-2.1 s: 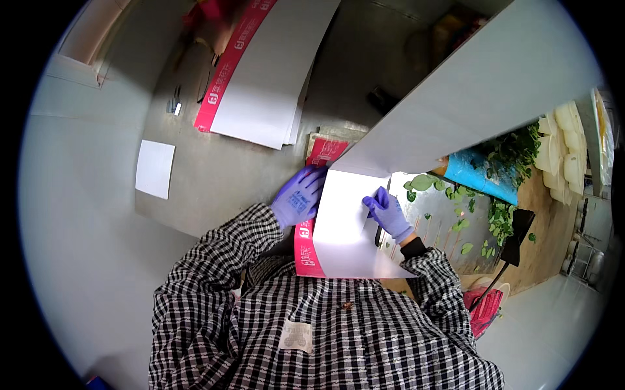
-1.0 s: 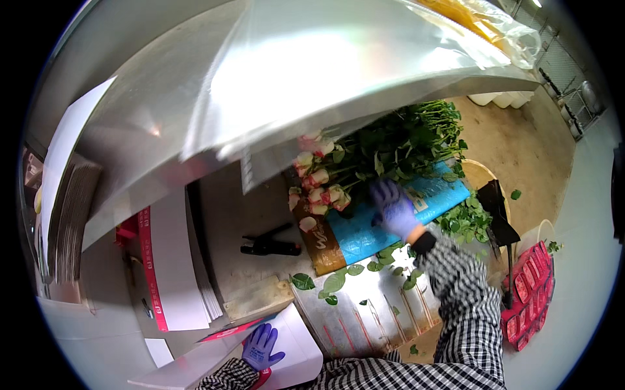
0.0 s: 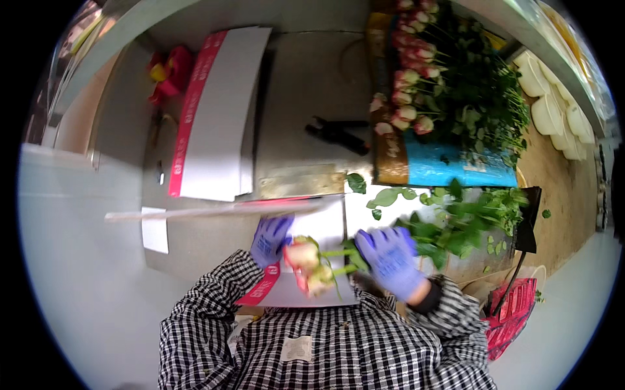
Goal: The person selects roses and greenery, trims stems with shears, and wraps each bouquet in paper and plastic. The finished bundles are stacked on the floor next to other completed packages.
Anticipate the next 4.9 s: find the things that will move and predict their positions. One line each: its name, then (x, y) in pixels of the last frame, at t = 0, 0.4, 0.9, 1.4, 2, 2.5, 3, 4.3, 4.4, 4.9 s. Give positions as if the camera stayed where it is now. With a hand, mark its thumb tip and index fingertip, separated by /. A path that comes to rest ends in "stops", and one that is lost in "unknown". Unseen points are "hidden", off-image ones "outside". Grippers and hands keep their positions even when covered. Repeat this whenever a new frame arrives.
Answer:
white cardboard divider strip: (288, 210) (272, 195) stops
pair of pink and cream roses: (381, 249) (348, 233) (353, 250) (365, 249) (365, 250) (381, 248) (380, 255) (354, 247) (352, 262) (352, 262)
small bunch of pink and cream roses: hidden hidden hidden hidden hidden (530, 143) (553, 192) (355, 263) (348, 249) (354, 231)
left hand: (289, 240)/(288, 216) (292, 235)/(293, 218) (300, 257)/(301, 243) (299, 258)/(302, 246) (288, 266)/(291, 255) (289, 264)/(291, 253) (297, 252)/(298, 245) (292, 254)/(297, 241) (292, 252)/(295, 240) (297, 257)/(290, 226)
right hand: (365, 252)/(362, 230) (320, 256)/(317, 243) (314, 273)/(314, 263) (313, 273)/(315, 267) (450, 87)/(457, 79) (516, 131)/(530, 108) (556, 199)/(559, 174) (338, 273)/(331, 269) (341, 260)/(334, 254) (336, 240)/(334, 234)

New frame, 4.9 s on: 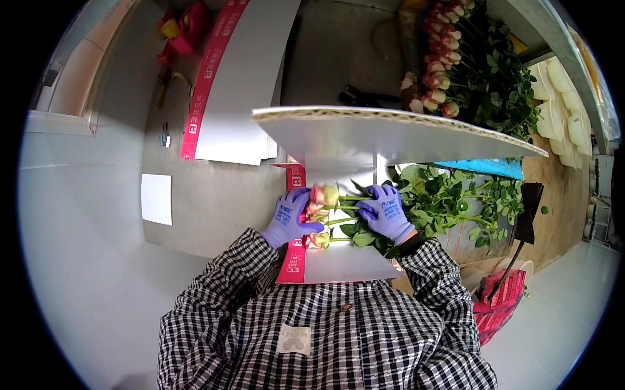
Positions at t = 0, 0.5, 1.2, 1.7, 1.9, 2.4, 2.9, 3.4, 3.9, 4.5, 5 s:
white cardboard divider strip: (371, 146) (371, 146) (371, 146) (371, 146) (371, 146) (371, 146) (371, 146) (371, 146) (371, 146) (356, 229) (337, 220)
small bunch of pink and cream roses: (381, 205) (380, 206) (381, 210) (384, 211) (382, 214) (383, 224) (366, 215) (383, 217) (383, 217) hidden hidden
single pink and cream rose: hidden hidden (470, 192) (379, 194) (380, 196) (384, 209) (369, 202) (382, 206) (382, 206) hidden hidden
single pink and cream rose: (479, 156) (479, 156) (479, 156) (477, 158) (476, 159) (474, 161) (459, 235) (378, 196) (376, 187) hidden hidden
left hand: (320, 228)/(313, 195) (323, 226)/(313, 197) (322, 215)/(318, 201) (320, 211)/(307, 179) (320, 214)/(309, 177) (315, 217)/(311, 194) (317, 204)/(307, 185) (327, 207)/(309, 193) (323, 202)/(302, 179) (316, 195)/(311, 177) (312, 239)/(329, 208)
right hand: (363, 212)/(360, 206) (360, 212)/(360, 205) (450, 198)/(441, 188) (342, 202)/(335, 190) (341, 201)/(333, 190) (458, 163)/(455, 150) (459, 234)/(450, 204) (342, 193)/(337, 181) (344, 187)/(327, 174) (375, 235)/(373, 227) (358, 254)/(346, 241)

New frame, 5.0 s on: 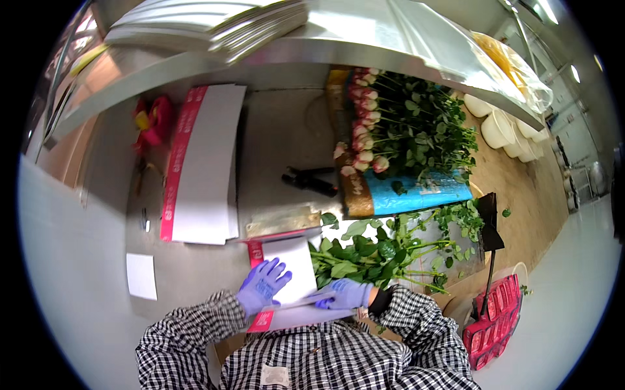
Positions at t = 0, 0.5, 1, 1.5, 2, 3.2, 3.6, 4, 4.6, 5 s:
white cardboard divider strip: (293, 278) (294, 291) (296, 291) (296, 293) (295, 296) (301, 311) stops
bunch of three pink and cream roses: hidden hidden hidden (420, 149) (440, 159) (342, 260) (339, 263) (336, 265) (337, 275) (336, 278)
left hand: (280, 300)/(289, 272) (280, 310)/(287, 282) (285, 313)/(284, 287) unknown
right hand: (323, 307)/(310, 299) (394, 145)/(399, 123) (409, 136)/(409, 123) (411, 148)/(410, 133) (427, 154)/(422, 141) (321, 264)/(322, 238) (311, 298)/(308, 290) (310, 296)/(309, 291) (312, 283)/(309, 276) (311, 288)/(306, 281)

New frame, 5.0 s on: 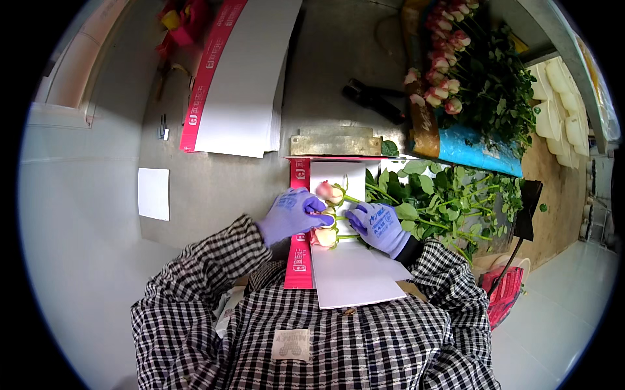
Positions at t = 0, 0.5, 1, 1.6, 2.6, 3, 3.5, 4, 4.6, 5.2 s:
bunch of three pink and cream roses: (386, 218) (379, 215) (384, 212) (396, 216) (387, 215) (393, 217) (382, 229) (370, 222) stops
pair of pink roses: hidden hidden hidden hidden (470, 94) (576, 192) (455, 222) (387, 190) (387, 188) (369, 183)
left hand: (328, 227)/(318, 211) (330, 219)/(320, 207) (327, 223)/(314, 197) (323, 223)/(324, 196) (314, 216)/(311, 204) (319, 211)/(315, 203) (320, 207)/(321, 188) (326, 209)/(325, 172) (329, 208)/(326, 178) (336, 195)/(317, 180)
right hand: (353, 225)/(349, 214) (345, 241)/(346, 235) (362, 207)/(357, 195) (351, 217)/(343, 202) (467, 91)/(464, 78) (572, 165)/(578, 156) (442, 217)/(437, 199) (367, 194)/(363, 183) (374, 195)/(369, 180) (371, 182)/(350, 170)

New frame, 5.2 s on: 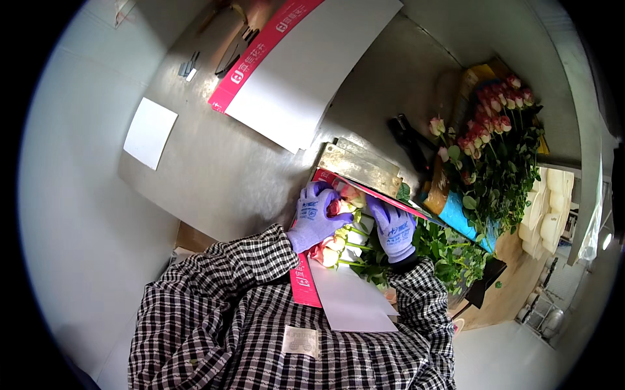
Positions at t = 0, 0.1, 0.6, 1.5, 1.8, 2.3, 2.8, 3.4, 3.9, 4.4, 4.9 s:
pink and blue corrugated cardboard wrapper: (304, 263) (304, 263) (304, 263) (304, 263) (304, 263) (348, 212) (348, 219) (337, 223) (333, 225) (328, 223) (334, 224)
white cardboard divider strip: (347, 291) (347, 291) (347, 291) (347, 264) (346, 220) (349, 238) (332, 253) hidden hidden hidden hidden
black plier stapler: (410, 142) (410, 142) (410, 142) (410, 142) (410, 142) (410, 142) (410, 142) (410, 142) (450, 179) (402, 242) (428, 243)
left hand: (349, 217)/(335, 194) (349, 220)/(336, 200) (357, 221)/(340, 182) (344, 206)/(322, 168) (326, 202)/(329, 175) (326, 237)/(341, 221) (354, 208)/(353, 199) (345, 269)/(343, 229) (342, 267)/(352, 234) (343, 261)/(352, 233) (330, 247)/(341, 226)
right hand: (381, 217)/(370, 199) (382, 216)/(367, 199) (388, 217)/(374, 193) (397, 278)/(389, 264) (376, 208)/(376, 219) (381, 222)/(378, 200) (334, 280)/(339, 252) (403, 182)/(410, 170) (453, 183)/(436, 169) (411, 260)/(412, 236) (419, 265)/(414, 247)

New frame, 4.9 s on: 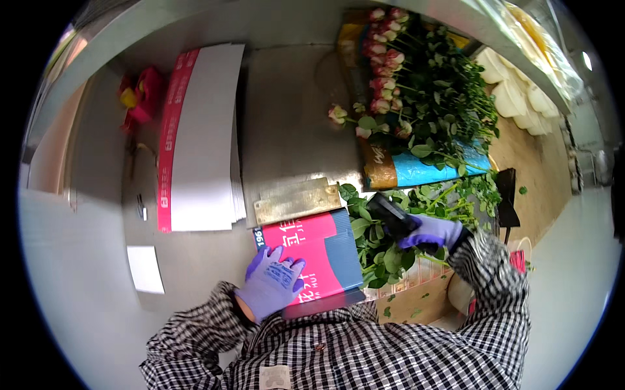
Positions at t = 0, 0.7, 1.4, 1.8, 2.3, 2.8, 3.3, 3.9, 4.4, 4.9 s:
pink and blue corrugated cardboard wrapper: (309, 261) (316, 268) (317, 255) (374, 277) (438, 243) (437, 232) (441, 235) (458, 244) (451, 232) (430, 220)
black plier stapler: (398, 220) (263, 283) (402, 315) (441, 290) (478, 260) (496, 213) (457, 189) (487, 206) (482, 187) (484, 250)
left hand: (302, 285)/(303, 262) (297, 256)/(299, 250) (285, 275)/(281, 269) (372, 377)/(355, 356) (423, 263)/(418, 255) (440, 219)/(432, 202) (445, 206)/(437, 204) (468, 224)/(459, 224) (463, 212)/(450, 203) (447, 241)/(453, 224)
right hand: (399, 247)/(388, 233) (248, 278)/(257, 279) (386, 322)/(393, 313) (391, 274)/(384, 272) (473, 257)/(469, 255) (503, 220)/(498, 200) (462, 182)/(457, 176) (487, 189)/(481, 186) (495, 187)/(484, 174) (480, 258)/(475, 264)

